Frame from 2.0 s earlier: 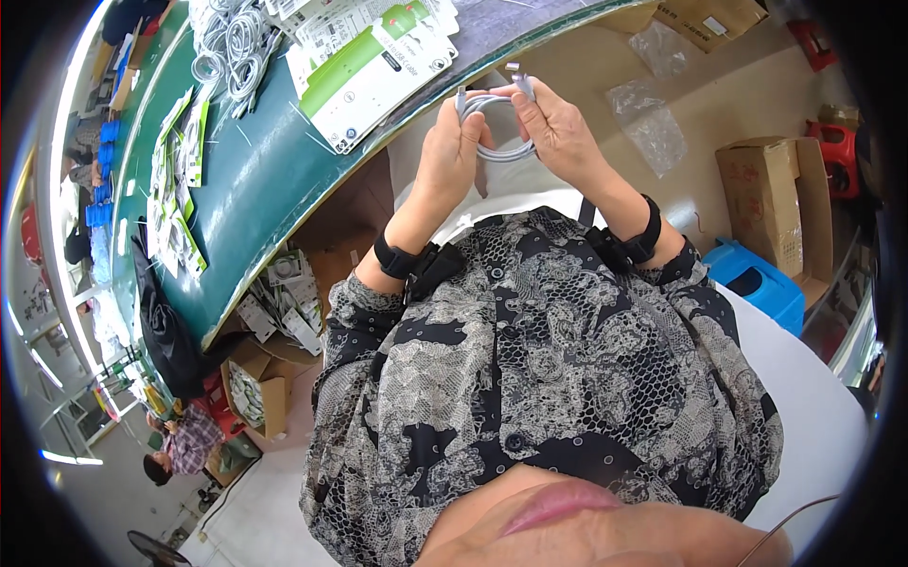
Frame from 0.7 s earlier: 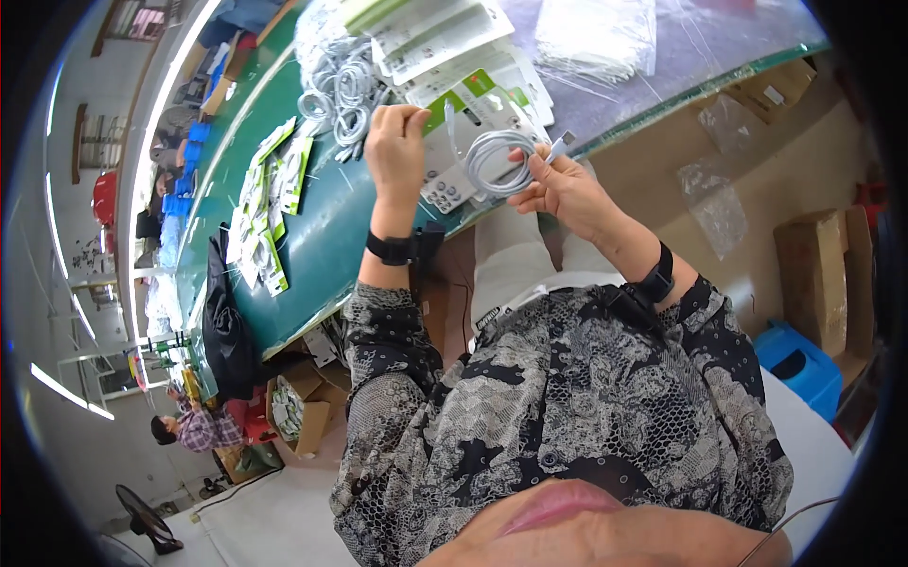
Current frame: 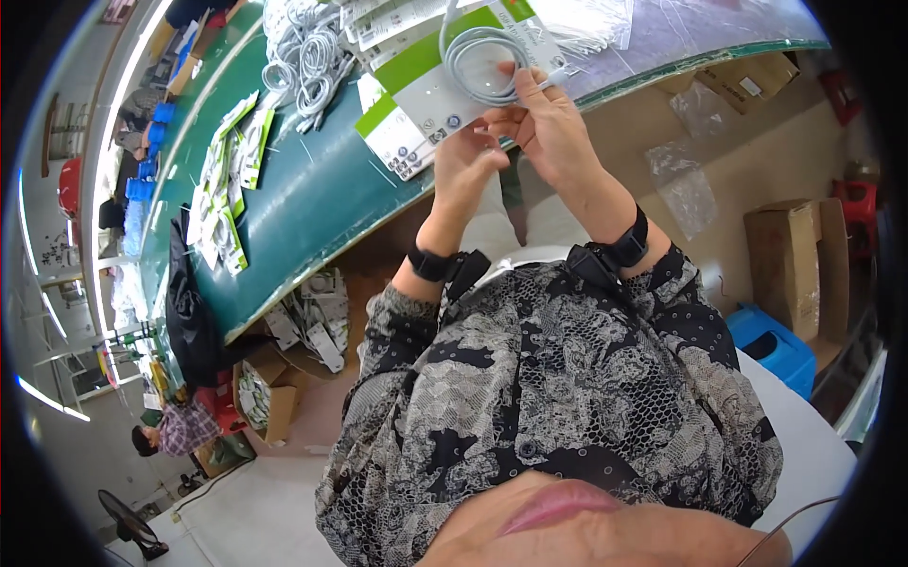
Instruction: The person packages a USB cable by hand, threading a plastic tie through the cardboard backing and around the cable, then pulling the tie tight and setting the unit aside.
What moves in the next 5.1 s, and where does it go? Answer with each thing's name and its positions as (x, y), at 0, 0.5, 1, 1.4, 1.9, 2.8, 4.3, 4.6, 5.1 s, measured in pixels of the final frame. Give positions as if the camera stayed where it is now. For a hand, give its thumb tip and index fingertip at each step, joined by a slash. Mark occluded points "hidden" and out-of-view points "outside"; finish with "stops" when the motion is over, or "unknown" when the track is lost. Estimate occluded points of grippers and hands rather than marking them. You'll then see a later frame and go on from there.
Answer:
coiled white USB cable: (485, 65) (478, 100) (505, 126) (518, 141) (527, 152) (493, 158) (479, 133) (442, 93) (428, 92)
green and white backing card: (468, 71) (469, 109) (491, 132) (501, 141) (514, 147) (498, 148) (496, 137) (470, 81) (471, 89)
thin white plastic tie: hidden hidden hidden hidden hidden hidden (549, 33) (557, 78) (516, 124)
left hand: (494, 145)/(489, 120) (475, 122)/(480, 117) (502, 147)/(499, 139) (510, 159)/(508, 148) (516, 168)/(514, 154) (511, 167)/(515, 152) (478, 153)/(486, 142) (425, 113)/(444, 100) (423, 108)/(447, 97)
right hand: (526, 76)/(499, 72) (543, 109)/(556, 75) (534, 153)/(498, 104) (549, 180)/(493, 118) (551, 186)/(505, 122) (523, 177)/(492, 137) (563, 35)/(562, 30) (565, 75)/(564, 68) (539, 131)/(542, 125)

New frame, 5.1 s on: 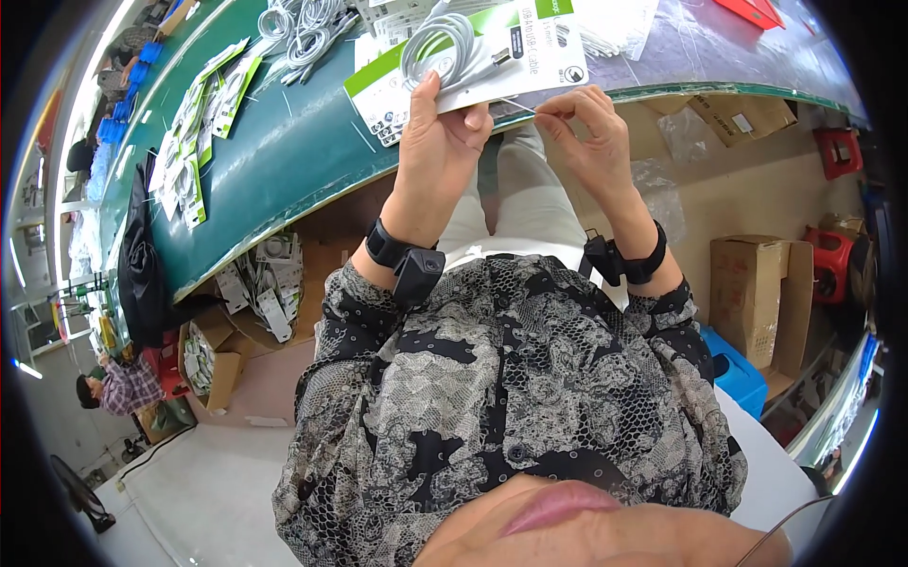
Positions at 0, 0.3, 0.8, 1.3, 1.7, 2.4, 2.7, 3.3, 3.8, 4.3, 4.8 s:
coiled white USB cable: (438, 55) (443, 58) (458, 58) hidden hidden (490, 81) (494, 86) (535, 104) (639, 142) hidden hidden
green and white backing card: (487, 60) (488, 60) (479, 55) (464, 53) (462, 54) (536, 96) (526, 104) (532, 109) (579, 151) (594, 183) (603, 191)
thin white plastic tie: (519, 106) (513, 108) (503, 106) (492, 108) (489, 107) (505, 145) (511, 161) hidden hidden hidden hidden
left hand: (429, 70)/(456, 64) (431, 77)/(460, 74) (439, 80)/(459, 86) (436, 83)/(450, 88) (435, 85)/(450, 87) (484, 104)/(512, 102) (499, 117)/(510, 106) (513, 135)/(522, 121) (554, 181)/(557, 144) (546, 191)/(565, 164) (552, 194)/(579, 181)
right hand: (541, 118)/(546, 113) (537, 117)/(541, 112) (533, 117)/(537, 112) (533, 116)/(532, 112) (530, 117)/(531, 112) (547, 140)/(549, 116) (543, 185)/(538, 148) (548, 156)/(548, 145) (557, 153)/(561, 147) (559, 173)/(563, 145) (558, 183)/(558, 144)

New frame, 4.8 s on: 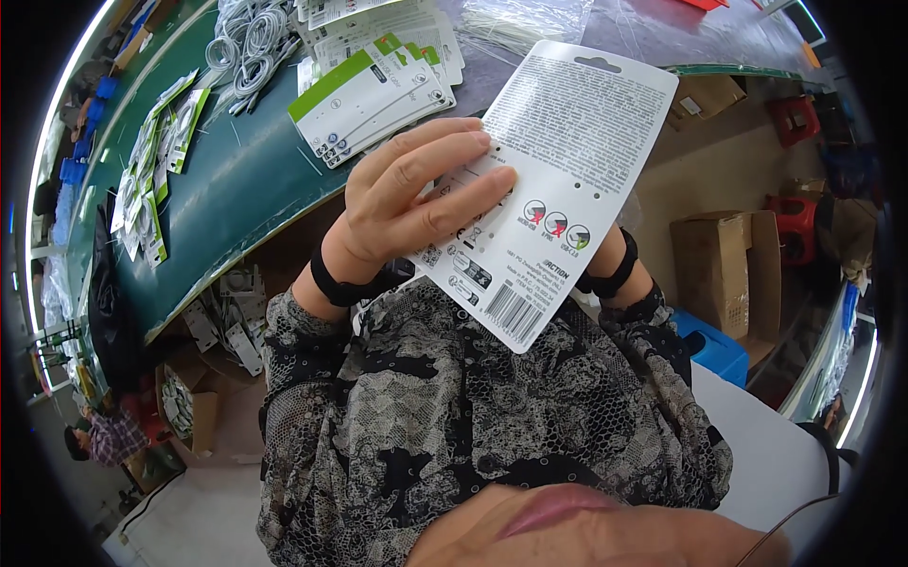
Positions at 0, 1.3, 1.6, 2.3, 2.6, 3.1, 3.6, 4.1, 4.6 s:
coiled white USB cable: hidden (462, 101) (459, 100) (470, 106) (472, 108) (498, 118) (465, 117) (483, 128) (464, 111)
green and white backing card: (546, 187) (436, 95) (436, 95) (443, 95) (446, 97) (475, 124) (442, 107) (471, 117) (458, 107)
thin white plastic tie: hidden (458, 122) (455, 122) (463, 125) (465, 126) (465, 142) (466, 157) (472, 164) (464, 145)
left hand: (493, 196)/(516, 179) (438, 128)/(421, 99) (439, 130)/(421, 104) (449, 135)/(433, 113) (450, 135)/(438, 117) (459, 147)/(446, 126) (438, 141)/(425, 111) (454, 156)/(445, 119) (443, 150)/(444, 120)
right hand: (503, 186)/(498, 147) (482, 128)/(477, 115) (479, 128)/(473, 116) (485, 129)/(480, 118) (487, 131)/(482, 120) (490, 138)/(492, 127) (548, 101)/(555, 86) (471, 156)/(483, 109) (481, 154)/(478, 125)

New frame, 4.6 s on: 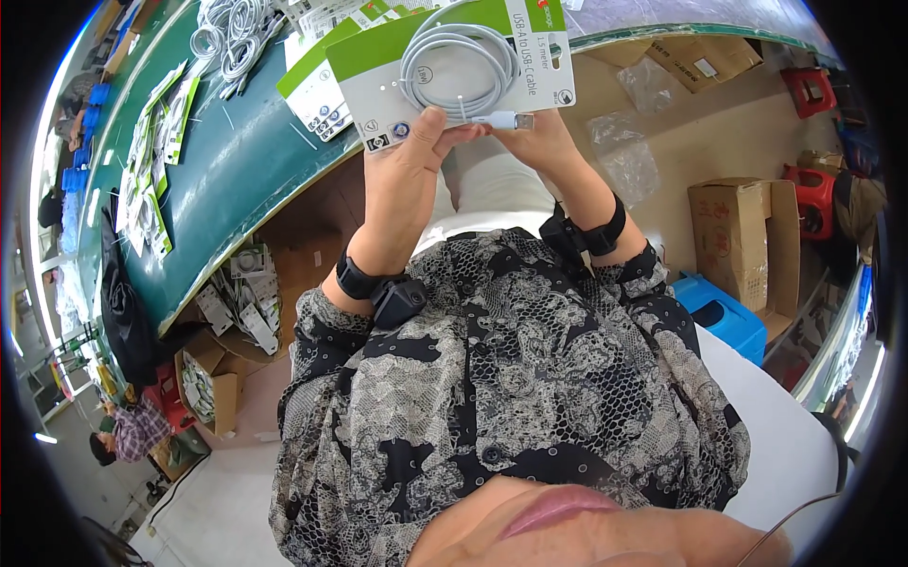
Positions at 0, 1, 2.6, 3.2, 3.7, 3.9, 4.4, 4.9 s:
coiled white USB cable: (458, 71) (444, 85) (464, 79) (444, 91) (470, 105) (478, 83) (468, 108) (489, 158)
green and white backing card: (451, 67) (450, 86) (471, 87) (446, 95) (470, 104) (464, 80) (446, 108) (474, 152)
left hand: (438, 113)/(438, 82) (448, 129)/(444, 100) (415, 107)/(432, 100) (400, 107)/(411, 102) (441, 140)/(452, 126) (457, 137)/(457, 119) (433, 127)/(448, 112) (443, 150)/(467, 140)
right hand: (484, 117)/(477, 85) (464, 144)/(473, 63) (470, 139)/(457, 110) (465, 154)/(456, 125) (520, 70)/(533, 65) (458, 106)/(491, 94) (460, 144)/(477, 136) (471, 141)/(462, 130)

